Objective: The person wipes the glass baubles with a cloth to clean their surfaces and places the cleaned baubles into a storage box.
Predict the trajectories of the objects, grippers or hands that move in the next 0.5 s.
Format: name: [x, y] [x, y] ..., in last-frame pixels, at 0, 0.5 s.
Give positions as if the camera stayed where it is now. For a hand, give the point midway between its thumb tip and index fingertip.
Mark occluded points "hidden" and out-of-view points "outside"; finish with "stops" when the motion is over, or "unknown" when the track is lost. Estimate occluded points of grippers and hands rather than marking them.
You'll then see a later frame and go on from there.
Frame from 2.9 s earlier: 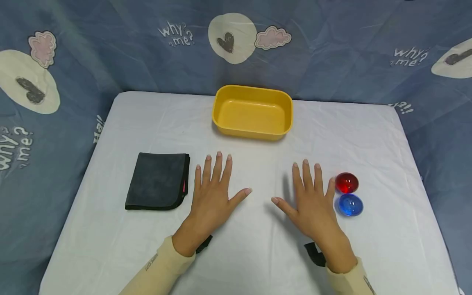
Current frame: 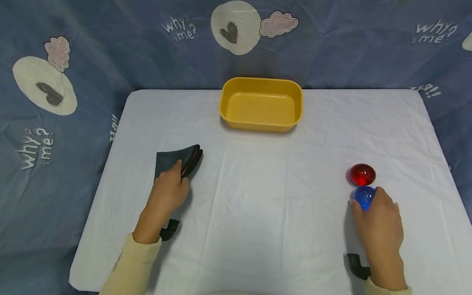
dark gray folded cloth: [177, 166] [215, 175]
blue glass ball: [365, 197] [354, 203]
left hand: [176, 168] [207, 170]
right hand: [357, 197] [345, 200]

